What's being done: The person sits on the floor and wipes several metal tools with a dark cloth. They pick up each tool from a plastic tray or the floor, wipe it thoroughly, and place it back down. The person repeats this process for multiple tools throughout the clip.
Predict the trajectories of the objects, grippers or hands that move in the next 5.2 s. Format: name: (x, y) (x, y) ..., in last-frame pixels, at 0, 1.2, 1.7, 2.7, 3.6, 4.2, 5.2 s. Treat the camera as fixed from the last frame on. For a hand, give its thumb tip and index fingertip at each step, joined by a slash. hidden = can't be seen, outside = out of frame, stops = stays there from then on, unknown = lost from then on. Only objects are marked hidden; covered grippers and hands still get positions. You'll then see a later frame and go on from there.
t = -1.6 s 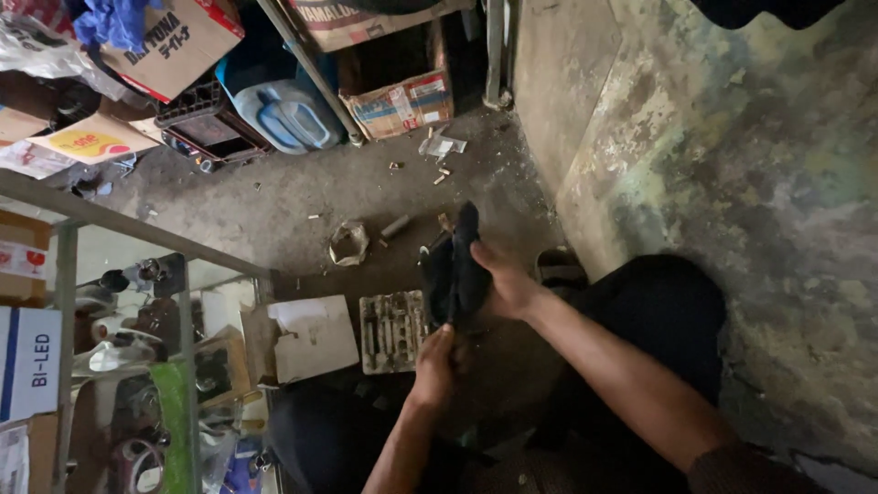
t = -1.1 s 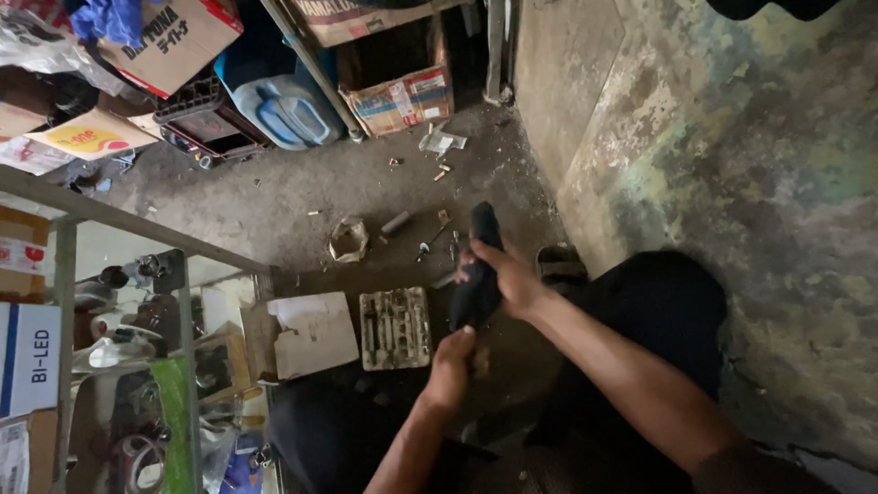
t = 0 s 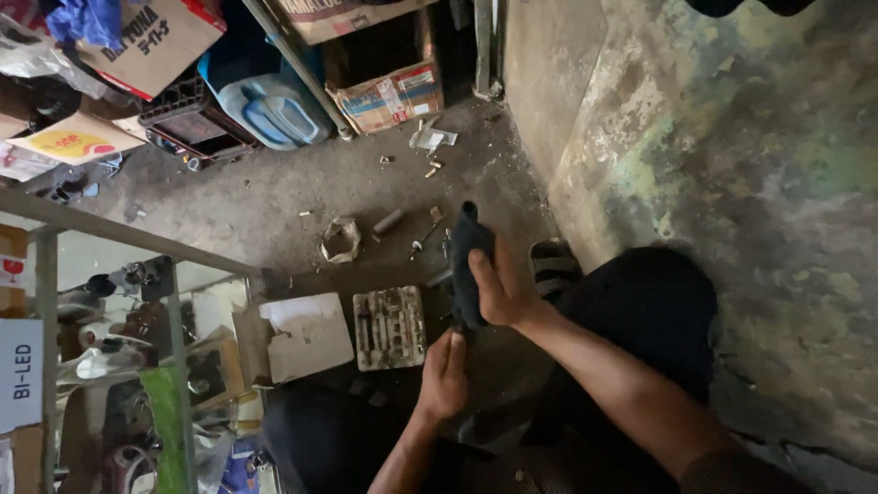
dark blue cloth: (469, 261) (453, 255) (441, 294) (439, 265) (472, 257) (463, 265) (433, 301)
long dark metal rod: (458, 324) (422, 285) (429, 266) (425, 285) (425, 276) (439, 292) (419, 270)
left hand: (459, 331)/(474, 341) (415, 318)/(415, 327) (417, 320)/(417, 331) (414, 321)/(419, 345) (411, 324)/(418, 342) (431, 320)/(441, 337) (413, 323)/(422, 335)
right hand: (476, 257)/(469, 229) (447, 268)/(457, 234) (438, 296)/(442, 266) (437, 270)/(450, 252) (472, 233)/(466, 222) (456, 244)/(454, 234) (436, 307)/(438, 286)

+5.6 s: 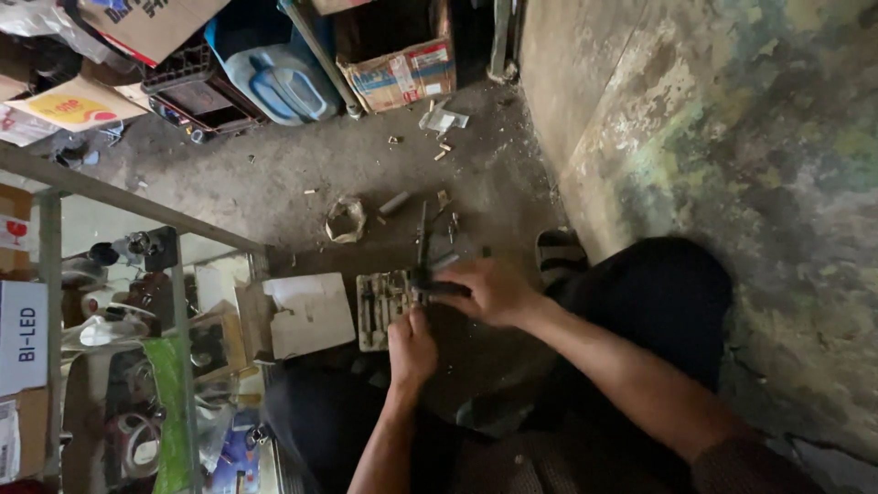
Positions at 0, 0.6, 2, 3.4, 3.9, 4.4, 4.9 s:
dark blue cloth: (436, 284) (482, 208) (490, 214) (520, 233) (488, 233) (427, 294) (425, 291)
long dark metal rod: (421, 255) (435, 258) (440, 264) (463, 286) (442, 288) (425, 267) (414, 259)
left hand: (420, 314)/(422, 322) (419, 309)/(420, 336) (417, 314)/(419, 340) (413, 331)/(418, 359) (412, 328)/(408, 354) (403, 325)/(409, 350) (391, 321)/(393, 346)
right hand: (437, 293)/(439, 271) (472, 208)/(477, 188) (481, 216)/(493, 202) (512, 205)/(507, 212) (494, 221)/(496, 206) (427, 301)/(435, 279) (427, 307)/(440, 290)

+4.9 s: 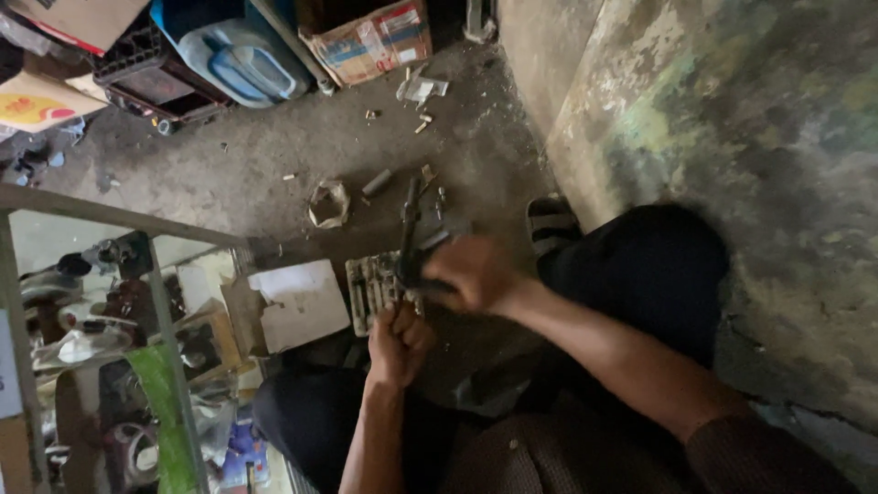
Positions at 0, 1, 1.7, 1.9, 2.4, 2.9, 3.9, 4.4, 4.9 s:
dark blue cloth: (420, 272) (449, 263) (437, 262) (452, 221) (440, 241) (438, 270) (447, 211) (456, 268) (425, 294)
long dark metal rod: (407, 236) (421, 246) (408, 234) (418, 248) (429, 262) (432, 230) (422, 241) (434, 229) (391, 295)
left hand: (389, 302)/(393, 326) (399, 305)/(403, 332) (402, 297)/(414, 317) (414, 296)/(421, 313) (427, 293)/(429, 311) (423, 291)/(427, 306) (409, 292)/(419, 318) (430, 291)/(442, 313) (364, 294)/(377, 291)
right hand: (423, 288)/(435, 270) (440, 236)/(429, 229) (436, 257)/(433, 244) (459, 222)/(461, 207) (440, 256)/(440, 236) (438, 273)/(433, 251) (445, 241)/(449, 221) (437, 253)/(431, 242) (437, 315)/(418, 281)

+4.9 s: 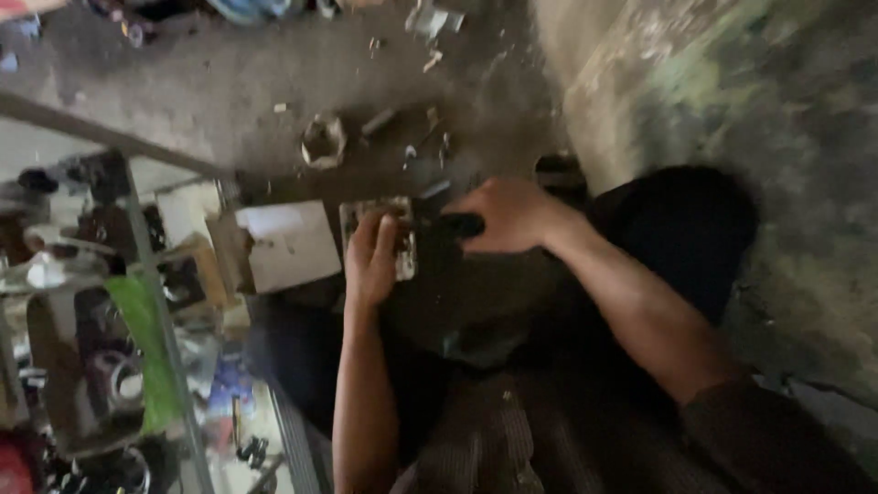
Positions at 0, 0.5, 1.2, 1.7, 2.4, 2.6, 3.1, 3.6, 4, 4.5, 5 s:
dark blue cloth: (453, 228) (458, 225) (494, 125) (448, 196) (461, 201) (470, 200) (532, 152) (554, 161) (549, 186) (505, 182) (510, 194)
long dark metal rod: (416, 224) (425, 235) (451, 184) (460, 166) (461, 170) (469, 167) (469, 202) (489, 226) (476, 213) (462, 180) (456, 208)
left hand: (388, 218)/(400, 218) (419, 253)/(419, 243) (414, 230)/(425, 259) (418, 231)/(430, 251) (420, 225)/(425, 252) (421, 225)/(424, 256) (432, 226)/(432, 259) (427, 244)/(420, 276) (419, 240)/(418, 273) (417, 222)/(421, 257) (430, 226)/(430, 254)
right hand: (463, 251)/(447, 214) (467, 244)/(448, 214) (492, 125)/(507, 112) (444, 206)/(451, 182) (460, 212)/(472, 196) (462, 208)/(473, 189) (542, 126)/(538, 110) (574, 100)/(527, 113) (569, 146)/(527, 138) (540, 148)/(515, 150) (518, 164)/(503, 146)

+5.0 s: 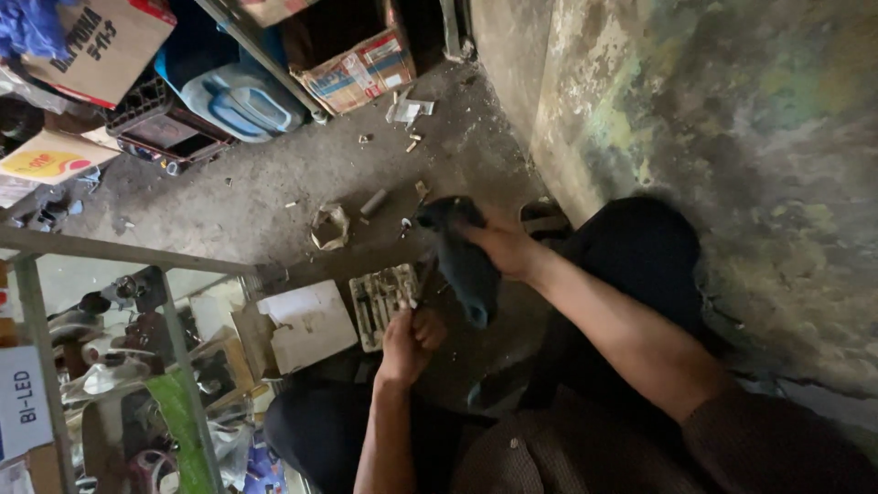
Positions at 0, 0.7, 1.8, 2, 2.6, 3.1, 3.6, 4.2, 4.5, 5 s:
dark blue cloth: (461, 257) (464, 244) (471, 312) (462, 327) (433, 324) (417, 279) (420, 270) (414, 309) (428, 237) (434, 311)
long dark metal rod: (424, 281) (426, 274) (358, 326) (353, 325) (399, 306) (393, 285) (401, 272) (393, 258) (412, 269) (410, 266)
left hand: (405, 304)/(412, 329) (404, 306)/(416, 333) (318, 335)/(330, 345) (304, 334)/(299, 331) (370, 300)/(373, 298) (379, 291)/(384, 291) (398, 279)/(414, 286) (400, 296)/(411, 296) (409, 305)/(421, 314) (409, 315)/(424, 322)
right hand: (458, 231)/(442, 220) (462, 208)/(450, 215) (429, 293)/(423, 289) (425, 316)/(422, 322) (405, 321)/(396, 311) (405, 274)/(393, 267) (406, 261)/(391, 257) (399, 299)/(382, 272) (415, 234)/(428, 202) (426, 302)/(414, 281)

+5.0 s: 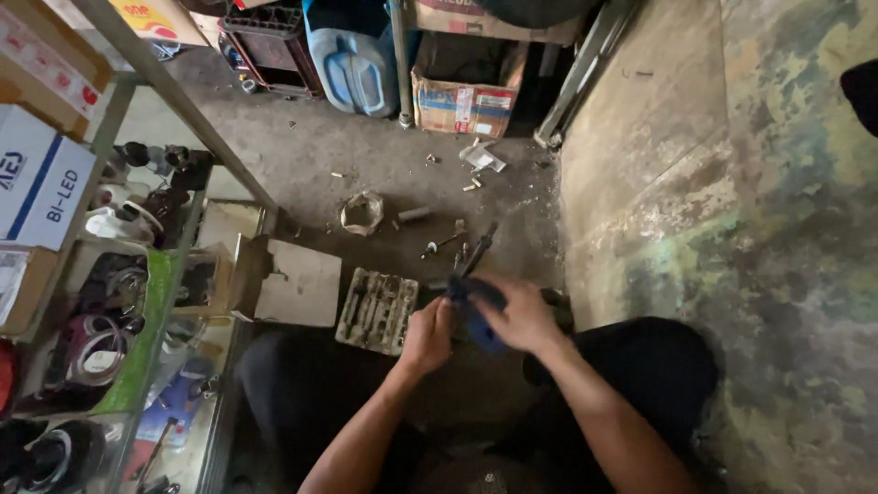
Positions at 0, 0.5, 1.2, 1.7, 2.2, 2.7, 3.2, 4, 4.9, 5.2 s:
dark blue cloth: (477, 310) (482, 292) (531, 248) (537, 256) (494, 259) (536, 243) (531, 257) (510, 264) (501, 267) (501, 266)
long dark metal rod: (472, 262) (479, 261) (478, 284) (484, 286) (462, 275) (504, 278) (505, 286) (491, 294) (479, 299) (469, 293)
left hand: (445, 301)/(450, 315) (446, 304)/(448, 317) (450, 309)/(448, 332) (460, 312)/(454, 323) (438, 297)/(443, 299) (459, 311)/(450, 299) (459, 307)/(460, 299) (462, 313)/(454, 326) (452, 317)/(456, 337) (448, 315)/(451, 340)
right hand: (477, 298)/(477, 275) (482, 278)/(489, 260) (539, 237)/(548, 220) (535, 236)/(545, 224) (516, 244)/(496, 246) (580, 230)/(548, 212) (580, 246)/(542, 227) (557, 245)/(516, 233) (537, 260)/(501, 250) (544, 242)/(508, 235)

